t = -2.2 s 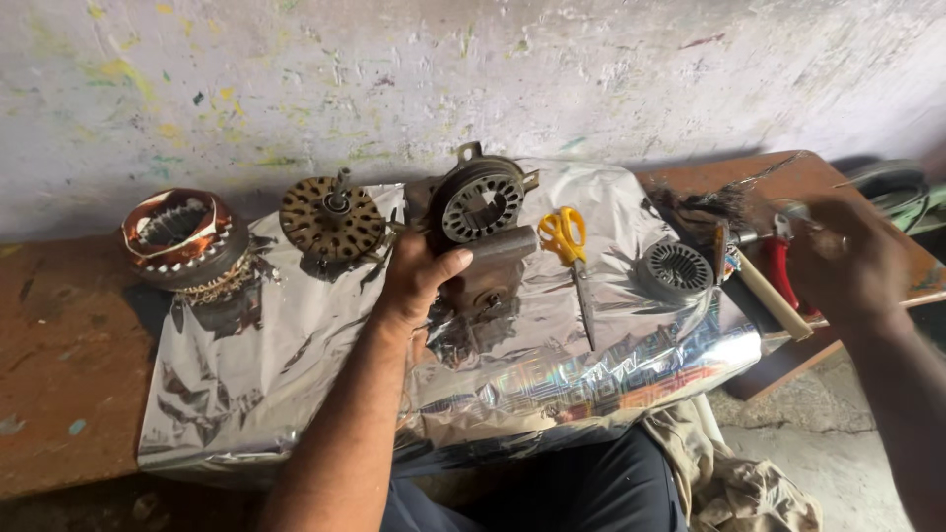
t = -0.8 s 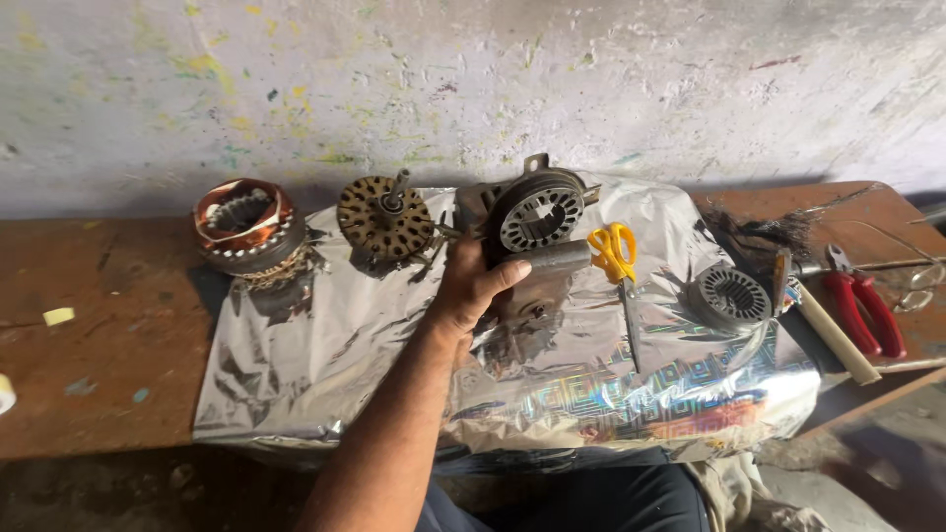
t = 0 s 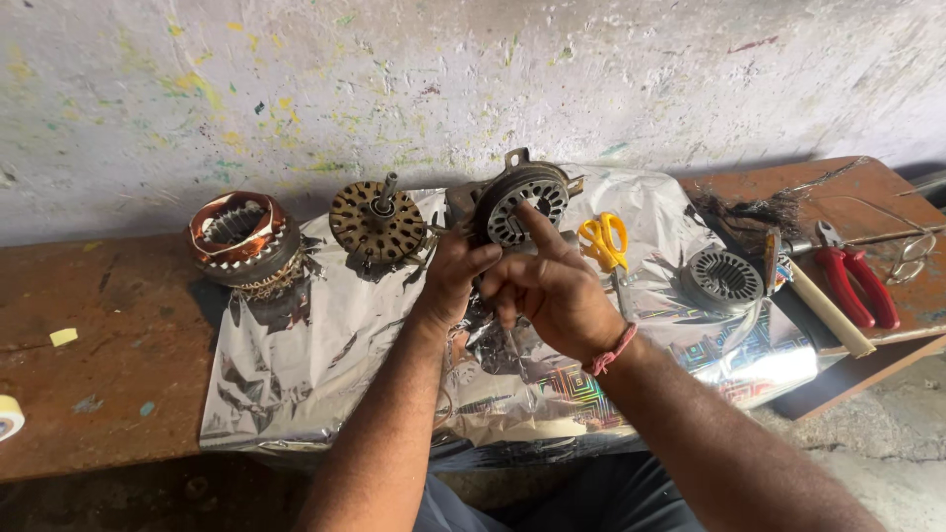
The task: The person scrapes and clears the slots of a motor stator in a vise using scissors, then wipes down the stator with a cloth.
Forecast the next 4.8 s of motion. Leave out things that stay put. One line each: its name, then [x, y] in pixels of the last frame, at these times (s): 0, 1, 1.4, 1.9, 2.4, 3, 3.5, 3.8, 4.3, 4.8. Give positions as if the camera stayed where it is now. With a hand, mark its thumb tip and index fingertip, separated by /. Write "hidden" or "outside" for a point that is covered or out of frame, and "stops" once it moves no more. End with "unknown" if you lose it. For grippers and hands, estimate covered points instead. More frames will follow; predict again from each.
yellow-handled scissors: [615, 269] [615, 269] [615, 269] [615, 269] [615, 269] [615, 269] [671, 294] [675, 261] [805, 227] [728, 146]
left hand: [498, 251]/[512, 221] [502, 257]/[512, 222] [474, 244]/[499, 225] [457, 236]/[457, 258] [517, 270]/[491, 224] [586, 264]/[518, 211] [543, 311]/[520, 282] [531, 361]/[519, 359] [454, 272]/[432, 236] [484, 295]/[455, 224]
right hand: [518, 273]/[510, 219] [561, 274]/[535, 217] [624, 236]/[557, 206] [655, 263]/[647, 283] [573, 347]/[583, 305] [566, 353]/[570, 334] [599, 317]/[618, 295] [638, 285]/[647, 270] [619, 202]/[620, 189] [611, 159]/[608, 151]

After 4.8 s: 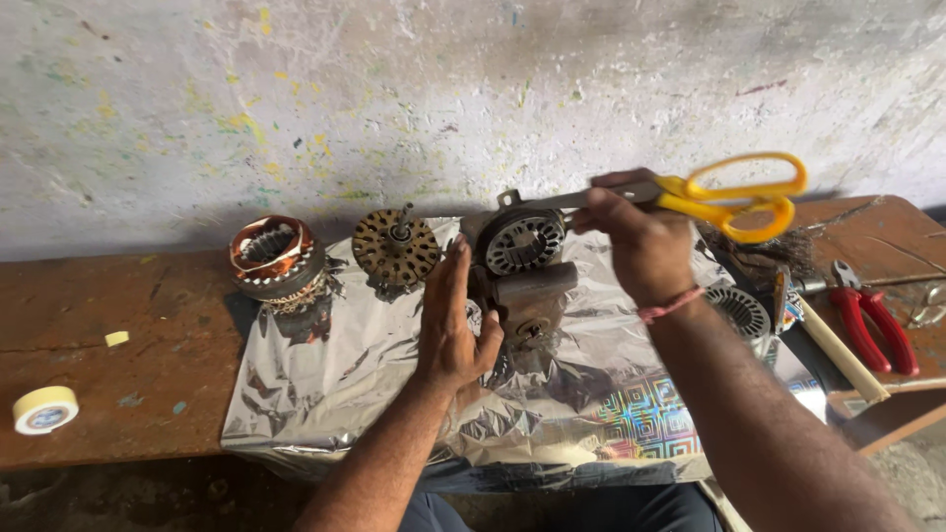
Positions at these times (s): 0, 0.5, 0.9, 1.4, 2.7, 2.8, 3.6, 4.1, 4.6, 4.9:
yellow-handled scissors: [668, 194] [625, 188] [644, 160] [606, 174] [542, 212] [596, 181] [666, 258] [554, 410] [359, 312] [393, 264]
left hand: [486, 316]/[459, 250] [488, 315]/[450, 250] [490, 316]/[452, 250] [482, 316]/[441, 251] [476, 321]/[440, 255] [474, 322]/[440, 256] [474, 328]/[448, 262] [518, 313]/[532, 333] [475, 245]/[464, 243] [489, 230]/[478, 222]
right hand: [601, 194]/[601, 186] [552, 202]/[555, 192] [554, 192]/[556, 179] [530, 194]/[533, 183] [491, 225]/[498, 215] [517, 205]/[523, 197] [599, 242]/[598, 240] [531, 366]/[521, 336] [571, 265]/[584, 224] [570, 273]/[575, 236]

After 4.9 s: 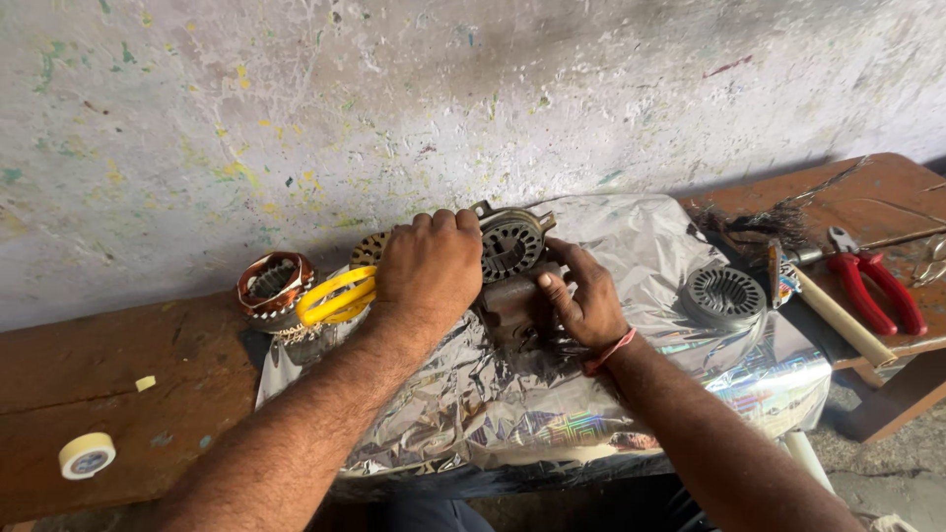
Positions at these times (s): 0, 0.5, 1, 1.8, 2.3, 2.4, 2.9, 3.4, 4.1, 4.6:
yellow-handled scissors: [370, 284] [344, 271] [375, 227] [438, 199] [390, 237] [368, 277] [382, 340] [467, 399] [485, 347] [481, 355]
left hand: [460, 243]/[449, 236] [458, 241]/[450, 236] [479, 231]/[466, 235] [514, 231]/[505, 231] [486, 236]/[476, 243] [464, 241]/[451, 242] [457, 260]/[446, 269] [471, 268]/[463, 288] [476, 249]/[473, 274] [489, 253]/[482, 277]
right hand: [543, 276]/[548, 239] [550, 279]/[554, 245] [548, 279]/[554, 250] [548, 281]/[551, 255] [551, 279]/[554, 255] [549, 279]/[552, 255] [539, 281]/[544, 258] stops

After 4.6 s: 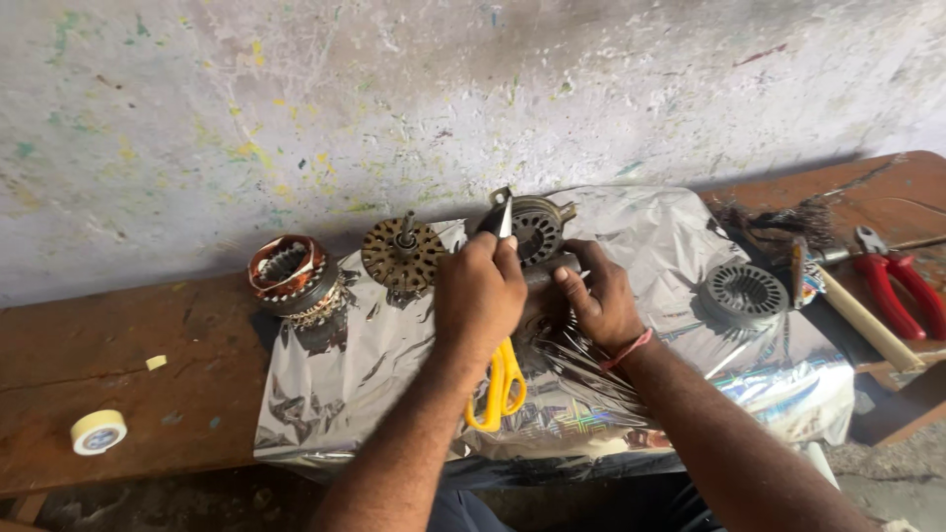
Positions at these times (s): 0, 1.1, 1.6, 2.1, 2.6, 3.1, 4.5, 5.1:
yellow-handled scissors: [500, 346] [487, 336] [488, 341] [549, 390] [655, 364] [665, 242] [657, 253] [666, 251]
left hand: [510, 239]/[502, 264] [507, 230]/[498, 253] [504, 232]/[496, 257] [522, 284]/[524, 290] [430, 272]/[411, 260] [474, 281]/[436, 234] [495, 280]/[451, 236] [499, 281]/[455, 238]
right hand: [558, 271]/[562, 244] [561, 267]/[565, 243] [562, 269]/[567, 245] [520, 366]/[525, 327] [600, 355]/[595, 336] [611, 225]/[605, 204] [565, 209]/[558, 204] [585, 209]/[580, 212]

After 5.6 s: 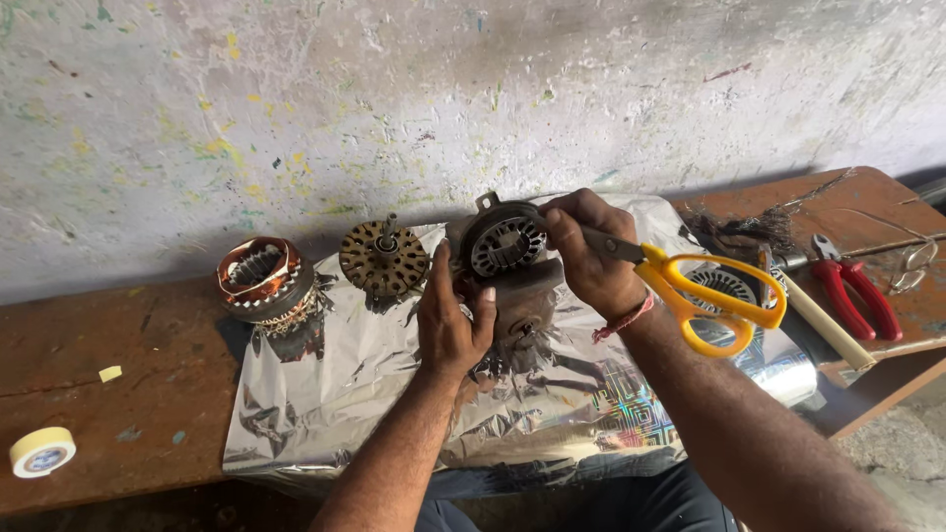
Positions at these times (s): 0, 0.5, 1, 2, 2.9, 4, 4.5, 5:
yellow-handled scissors: [650, 260] [665, 258] [647, 261] [665, 268] [608, 254] [587, 296] [554, 278] [633, 212]
right hand: [551, 207]/[543, 213] [554, 212]/[549, 214] [549, 210]/[541, 216] [575, 226]/[565, 238] [522, 215]/[518, 215] [517, 224]/[522, 232] [500, 229]/[501, 226] [548, 200]/[553, 210]

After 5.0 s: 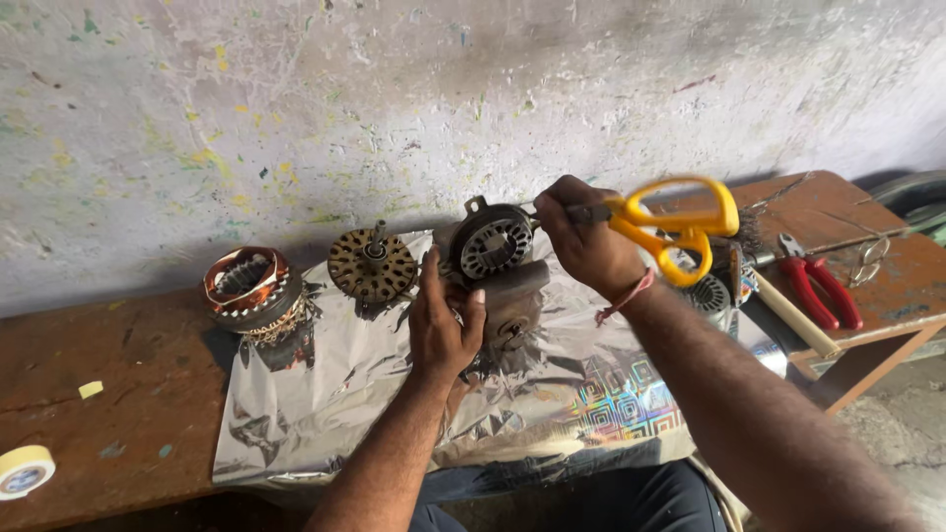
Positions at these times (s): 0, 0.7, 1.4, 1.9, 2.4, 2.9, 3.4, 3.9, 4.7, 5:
yellow-handled scissors: [621, 213] [577, 292] [644, 244] [578, 388] [404, 379] [338, 306] [426, 361] [451, 402] [441, 375] [432, 373]
left hand: [475, 292]/[432, 248] [481, 291]/[436, 248] [482, 291]/[440, 247] [506, 314]/[488, 295] [452, 330]/[456, 341] [414, 282]/[392, 283] [465, 283]/[459, 244] [468, 331]/[453, 285] [458, 323]/[444, 275] [451, 316]/[438, 265]
right hand: [541, 202]/[545, 212] [507, 234]/[507, 219] [543, 216]/[544, 215] [550, 294]/[547, 275] [606, 202]/[604, 201] [561, 297]/[571, 249] [558, 295]/[565, 259] [558, 297]/[562, 261] [555, 292]/[562, 260] [554, 289]/[561, 258]

